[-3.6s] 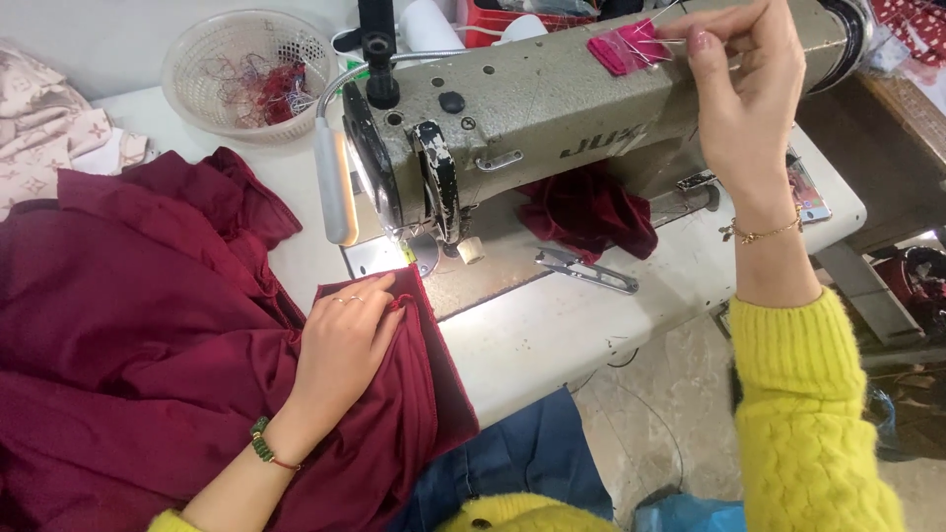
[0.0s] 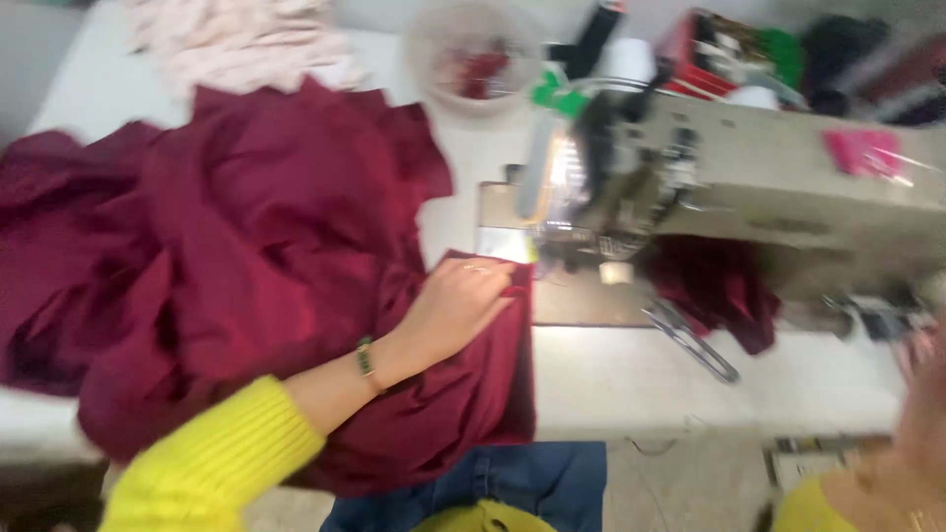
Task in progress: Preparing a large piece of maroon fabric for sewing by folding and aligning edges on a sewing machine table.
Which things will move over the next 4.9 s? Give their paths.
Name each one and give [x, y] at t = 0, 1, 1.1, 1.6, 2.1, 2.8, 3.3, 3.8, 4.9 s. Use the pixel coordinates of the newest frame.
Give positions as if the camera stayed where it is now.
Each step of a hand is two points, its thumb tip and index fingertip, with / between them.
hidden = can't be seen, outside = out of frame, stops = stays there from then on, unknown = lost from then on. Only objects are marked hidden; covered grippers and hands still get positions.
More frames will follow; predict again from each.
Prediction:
large maroon garment: [266, 273] [319, 270] [319, 272] [313, 267] [292, 276] [277, 335] [292, 269] [280, 264] [241, 293]
dark maroon velvet panel: [523, 362] [523, 362] [523, 362] [523, 362] [524, 348] [514, 355] [468, 428] [445, 464] [494, 359]
left hand: [513, 300]/[507, 289] [515, 304]/[504, 301] [516, 304]/[504, 302] [517, 296]/[510, 289] [503, 296]/[510, 290] [453, 208]/[455, 199] [518, 336]/[507, 330] [484, 257]/[475, 259] [243, 228]/[233, 222]

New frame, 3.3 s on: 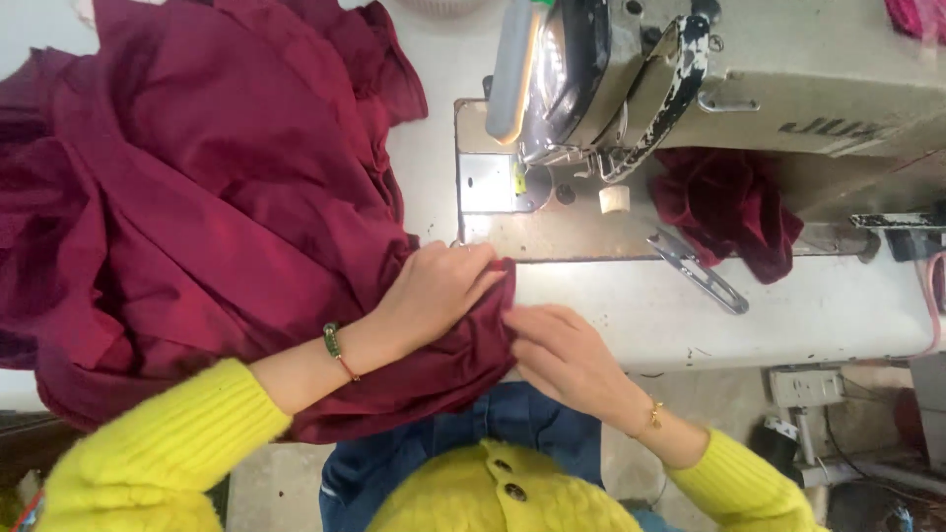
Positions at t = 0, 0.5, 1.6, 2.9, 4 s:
large maroon garment: [236, 214] [217, 210] [156, 247] [177, 226] [137, 302]
dark maroon velvet panel: [447, 373] [436, 404] [471, 300] [444, 293] [489, 282]
left hand: [499, 274]/[487, 268] [455, 187]/[445, 191] [141, 168]/[126, 161] [390, 222]/[391, 214] [423, 72]/[419, 50]
right hand: [511, 363]/[510, 351] [445, 400]/[433, 372] [493, 275]/[493, 243] [500, 199]/[494, 182] [373, 354]/[345, 327]

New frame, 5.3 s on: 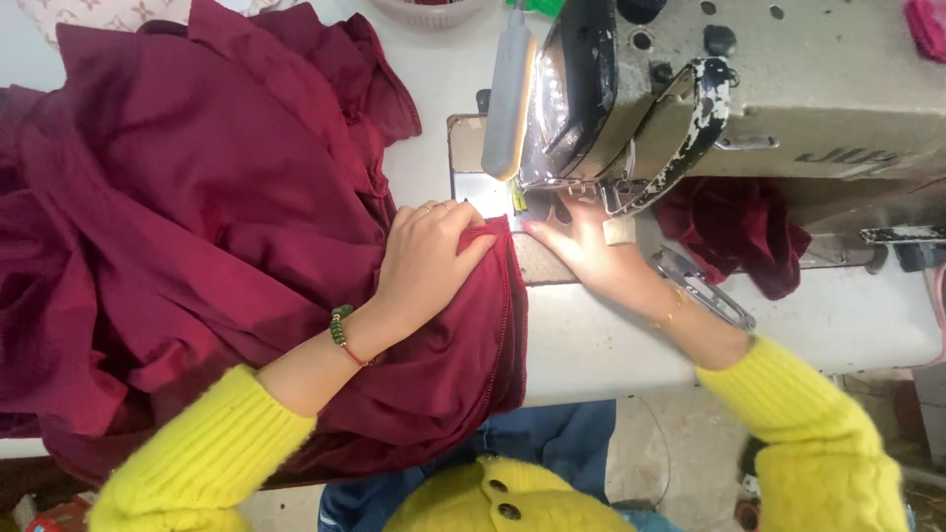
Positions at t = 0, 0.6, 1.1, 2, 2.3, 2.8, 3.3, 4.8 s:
large maroon garment: [236, 236] [237, 243] [231, 245] [237, 235] [243, 226] [244, 224] [248, 223] [265, 231]
dark maroon velvet panel: [516, 325] [516, 325] [516, 325] [516, 325] [516, 325] [516, 325] [516, 325] [538, 295]
left hand: [492, 236]/[478, 234] [481, 236]/[475, 234] [481, 232]/[475, 231] [484, 228]/[472, 227] [481, 226]/[471, 228] [480, 222]/[472, 228] [480, 224]/[470, 210] [537, 317]/[517, 249]
right hand: [517, 220]/[534, 192] [551, 223]/[529, 211] [533, 279]/[526, 271] [517, 280]/[507, 270] [515, 282]/[503, 274] [511, 283]/[499, 275] [506, 285]/[499, 273] [553, 223]/[559, 181]

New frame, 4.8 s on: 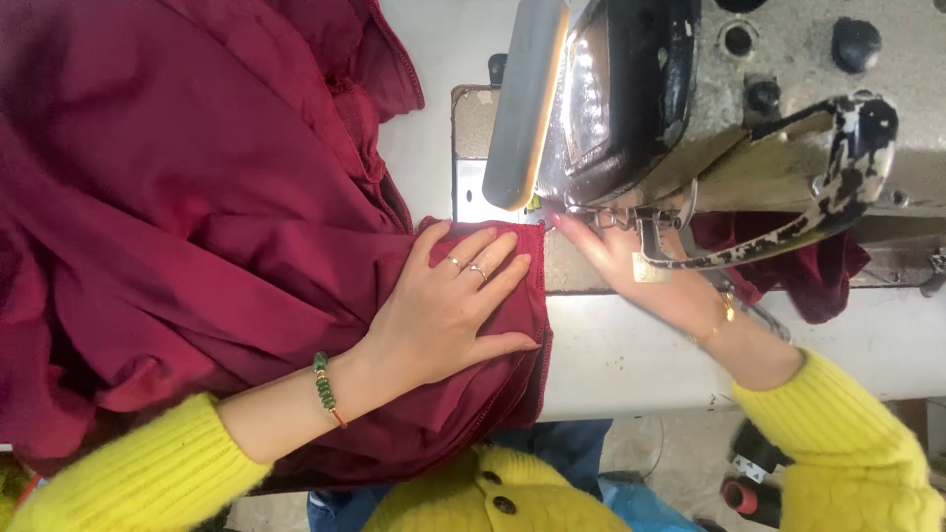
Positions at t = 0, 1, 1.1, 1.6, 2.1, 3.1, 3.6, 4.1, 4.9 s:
large maroon garment: [222, 236] [223, 227] [223, 226] [231, 220] [230, 215] [228, 224] [221, 238] [215, 244] [216, 236]
left hand: [537, 341]/[521, 261] [541, 326]/[530, 239] [541, 323]/[528, 237] [542, 313]/[532, 222] [541, 313]/[533, 222] [540, 310]/[534, 235] [535, 312]/[527, 237] stops
right hand: [565, 232]/[576, 180] [566, 248]/[546, 204] [557, 255]/[541, 208] [552, 254]/[545, 197] [550, 254]/[542, 202] [577, 200]/[581, 206] [571, 198]/[572, 190] [678, 162]/[602, 144] [606, 225]/[605, 181]

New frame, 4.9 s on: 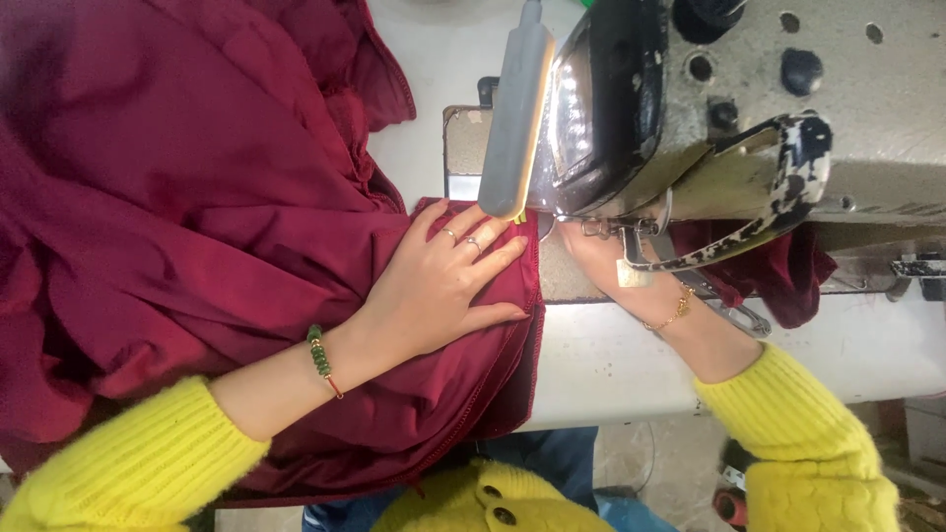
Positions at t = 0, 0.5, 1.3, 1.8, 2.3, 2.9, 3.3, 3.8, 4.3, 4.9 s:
large maroon garment: [222, 239] [274, 221] [301, 221] [236, 226] [228, 226] [239, 215] [233, 218] [223, 223] [216, 230] [212, 234]
right hand: [596, 228]/[594, 186] [744, 314]/[759, 286] outside [610, 259]/[624, 233] [566, 195]/[584, 218] [589, 211]/[590, 210] [600, 220]/[585, 205] [657, 245]/[622, 215] [843, 278]/[858, 261] [821, 279]/[832, 260]

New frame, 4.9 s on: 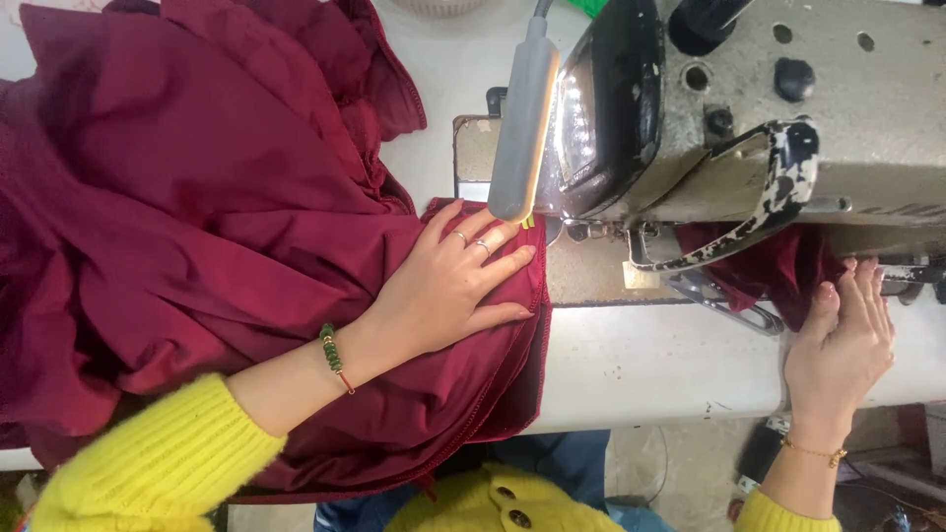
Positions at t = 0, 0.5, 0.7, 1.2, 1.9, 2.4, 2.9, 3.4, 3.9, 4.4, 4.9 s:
large maroon garment: [236, 244] [238, 244] [238, 246] [234, 244] [208, 255] [190, 254] [179, 265] [193, 252] [213, 240] [203, 230] [219, 234]
dark maroon velvet panel: [535, 362] [535, 361] [534, 361] [534, 361] [476, 366] [478, 417] [478, 417] [478, 417] [478, 417] [493, 380] [498, 420]
left hand: [531, 312]/[529, 251] [531, 319]/[527, 259] [531, 319]/[527, 259] [535, 445]/[507, 358] [350, 337]/[390, 324] [410, 367]/[431, 347] [451, 355]/[469, 353] [506, 348]/[507, 338] [529, 327]/[539, 310] [481, 279]/[495, 251] [517, 338]/[527, 337]
right hand: [832, 288]/[843, 268] [831, 288]/[844, 266] [846, 299]/[909, 264] [768, 332]/[774, 307] [534, 467]/[521, 425] [529, 308]/[498, 259] [525, 301]/[509, 289] [548, 312]/[554, 315] [547, 340]/[556, 344] [532, 382]/[518, 320] [519, 434]/[513, 383]

